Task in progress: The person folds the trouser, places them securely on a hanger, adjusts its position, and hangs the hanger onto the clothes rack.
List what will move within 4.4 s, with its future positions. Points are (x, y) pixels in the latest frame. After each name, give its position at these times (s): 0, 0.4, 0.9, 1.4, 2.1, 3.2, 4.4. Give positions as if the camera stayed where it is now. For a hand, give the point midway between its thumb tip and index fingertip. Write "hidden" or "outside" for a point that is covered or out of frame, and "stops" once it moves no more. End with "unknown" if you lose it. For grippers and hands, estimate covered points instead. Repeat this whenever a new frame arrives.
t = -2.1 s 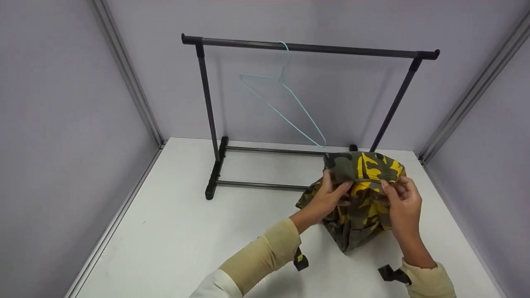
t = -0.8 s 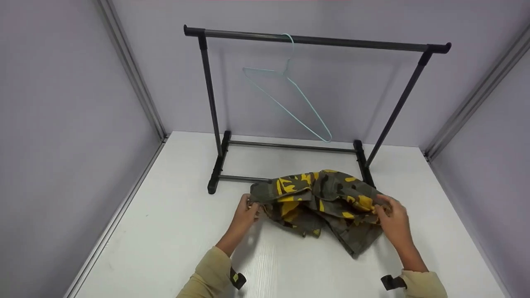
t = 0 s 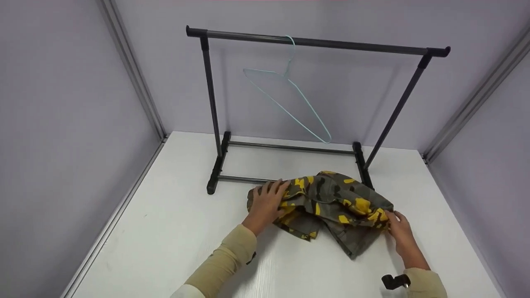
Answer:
gray and yellow camouflage trousers: (325, 207) (325, 208) (320, 207) (315, 204) (280, 207) (276, 215) (269, 206)
left hand: (286, 196) (278, 195) (267, 187) (251, 172) unknown
right hand: (392, 211) (389, 210) (383, 214) (386, 199) (337, 192) (342, 188) (328, 193)

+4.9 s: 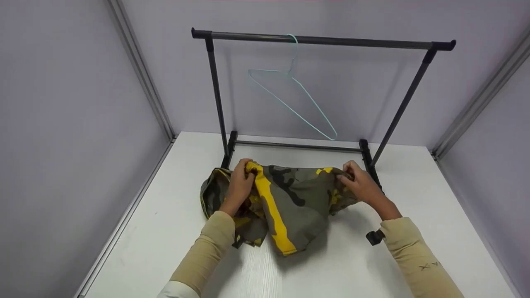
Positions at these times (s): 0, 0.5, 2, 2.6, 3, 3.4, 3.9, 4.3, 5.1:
gray and yellow camouflage trousers: (277, 202) (271, 199) (275, 194) (271, 195) (278, 189) (297, 200) (296, 213) (289, 209) (285, 202)
left hand: (252, 165) (310, 188) (279, 158) (267, 159) (254, 154) (255, 174) (279, 182) (263, 165) (255, 152)
right hand: (340, 175) (326, 164) unknown

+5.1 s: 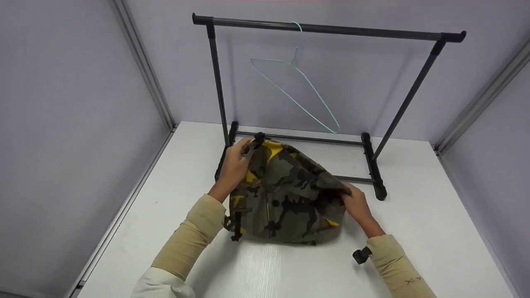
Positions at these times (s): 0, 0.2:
left hand: (255, 143) (245, 139)
right hand: (336, 186) (343, 176)

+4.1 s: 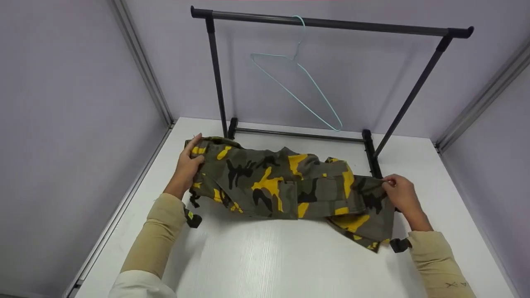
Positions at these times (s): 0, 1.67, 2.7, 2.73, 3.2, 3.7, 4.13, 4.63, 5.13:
gray and yellow camouflage trousers: (290, 189) (295, 190) (298, 186) (298, 186) (296, 187) (297, 187) (298, 187) (301, 193) (300, 195)
left hand: (200, 147) (171, 177) (155, 169) (155, 170) (171, 176) (151, 173) (145, 165) (140, 173) (159, 178)
right hand: (384, 182) (434, 217) (465, 192) unknown

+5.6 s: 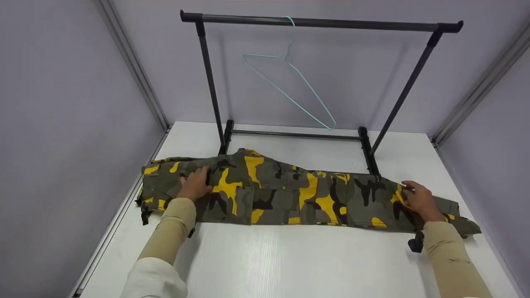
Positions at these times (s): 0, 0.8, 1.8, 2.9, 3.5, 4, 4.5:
left hand: (207, 177) (207, 195) (212, 169) (170, 175) (173, 150) (169, 165) unknown
right hand: (403, 188) (403, 203) (402, 185) (405, 205) (423, 189) (429, 199) (441, 174)

